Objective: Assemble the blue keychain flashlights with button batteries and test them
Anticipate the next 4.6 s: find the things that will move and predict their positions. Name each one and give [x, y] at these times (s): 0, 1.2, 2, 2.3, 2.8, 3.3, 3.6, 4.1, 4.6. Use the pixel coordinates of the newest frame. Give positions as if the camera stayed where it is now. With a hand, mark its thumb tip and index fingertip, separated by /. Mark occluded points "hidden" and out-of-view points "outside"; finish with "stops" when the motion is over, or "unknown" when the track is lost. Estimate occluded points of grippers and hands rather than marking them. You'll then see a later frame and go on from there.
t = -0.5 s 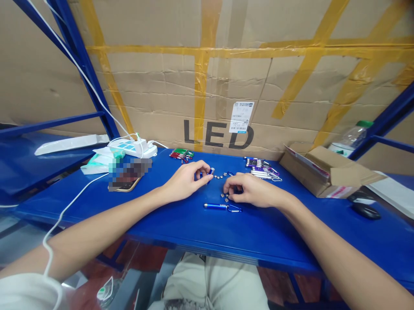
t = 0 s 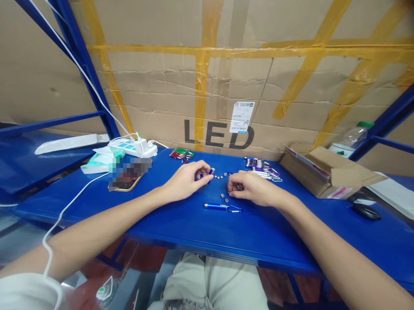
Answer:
blue flashlight body: [211, 172] [211, 173] [212, 182] [212, 182] [214, 184] stops
silver button battery: [227, 200] [227, 200] [230, 194] [230, 193] [227, 184] [223, 186] stops
left hand: [214, 176]/[211, 174] [214, 177]/[211, 175] [216, 185]/[215, 182] [216, 186]/[215, 184] [216, 188]/[218, 184] [218, 192]/[220, 190] [218, 191]/[219, 190] stops
right hand: [231, 193]/[233, 194] [230, 183]/[228, 185] [233, 195]/[224, 189] [232, 194]/[225, 188] [228, 187]/[223, 177] [224, 187]/[220, 175] stops

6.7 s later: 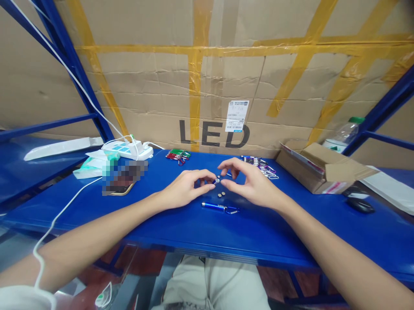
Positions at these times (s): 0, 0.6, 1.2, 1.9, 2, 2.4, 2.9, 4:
silver button battery: [223, 194] [223, 194] [223, 192] [215, 184] [215, 184] [216, 185] [215, 184] hidden
silver button battery: [219, 195] [219, 195] [219, 195] [219, 195] [219, 195] [219, 195] [219, 195] [218, 179]
right hand: [223, 181]/[220, 171] [227, 190]/[219, 186] [225, 193]/[219, 190] [221, 185]/[214, 176] [221, 186]/[214, 176] [220, 186]/[215, 176] [219, 182]/[215, 173] [222, 180]/[218, 172]

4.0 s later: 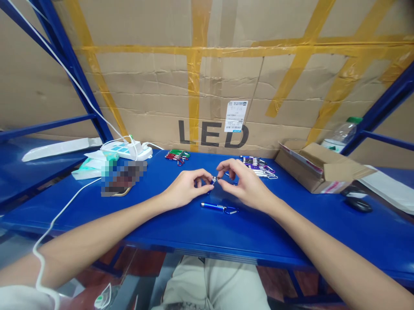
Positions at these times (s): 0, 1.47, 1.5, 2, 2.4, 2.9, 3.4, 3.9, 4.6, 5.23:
blue flashlight end cap with keychain clip: hidden hidden hidden hidden hidden [228, 174] [227, 182] [225, 181] [224, 182] [222, 179]
left hand: [215, 187]/[213, 183] [213, 183]/[212, 180] [213, 183]/[212, 180] [213, 184]/[213, 181] [213, 185]/[213, 181] [213, 182]/[211, 178] [212, 180]/[215, 173] [212, 180]/[209, 175] stops
right hand: [221, 180]/[218, 172] [219, 182]/[213, 175] [219, 182]/[213, 175] [220, 182]/[212, 178] [219, 180]/[213, 177] [235, 172]/[236, 177] [229, 185]/[230, 185] [228, 180]/[225, 180] [227, 180]/[223, 181] [224, 179]/[221, 181]

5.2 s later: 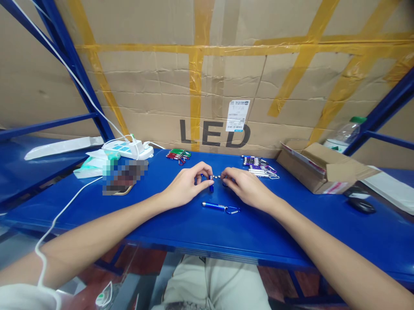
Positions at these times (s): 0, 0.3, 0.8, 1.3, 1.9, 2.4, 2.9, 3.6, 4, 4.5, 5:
right hand: [225, 179]/[222, 181] [226, 176]/[224, 176] [225, 174]/[221, 178] [221, 176]/[221, 178] [221, 178]/[220, 179] [222, 178]/[221, 182] [222, 179]/[220, 183] [218, 181]/[219, 181] stops

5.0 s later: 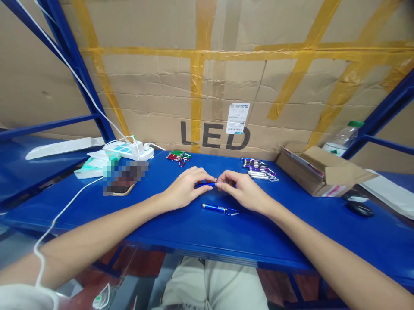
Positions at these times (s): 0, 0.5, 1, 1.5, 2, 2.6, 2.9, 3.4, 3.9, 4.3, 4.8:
right hand: [217, 184]/[219, 188] [217, 184]/[218, 185] [218, 183]/[219, 186] [216, 184]/[218, 187] [215, 184]/[219, 198] [214, 182]/[219, 190] [214, 183]/[219, 186] [217, 186]/[220, 189] [218, 186]/[222, 189] [214, 182]/[218, 185] [218, 180]/[218, 180]

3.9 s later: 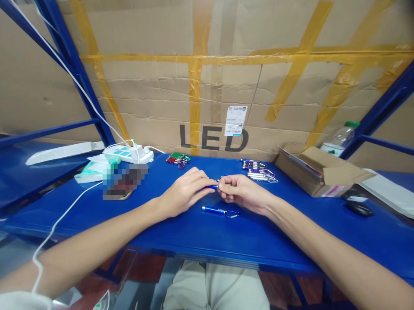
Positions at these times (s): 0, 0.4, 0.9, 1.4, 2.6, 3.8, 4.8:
right hand: [217, 188]/[221, 191] [213, 184]/[218, 187] [217, 182]/[218, 182] [218, 184]/[217, 187] [213, 187]/[219, 180] [213, 185]/[216, 186] [213, 182]/[218, 183]

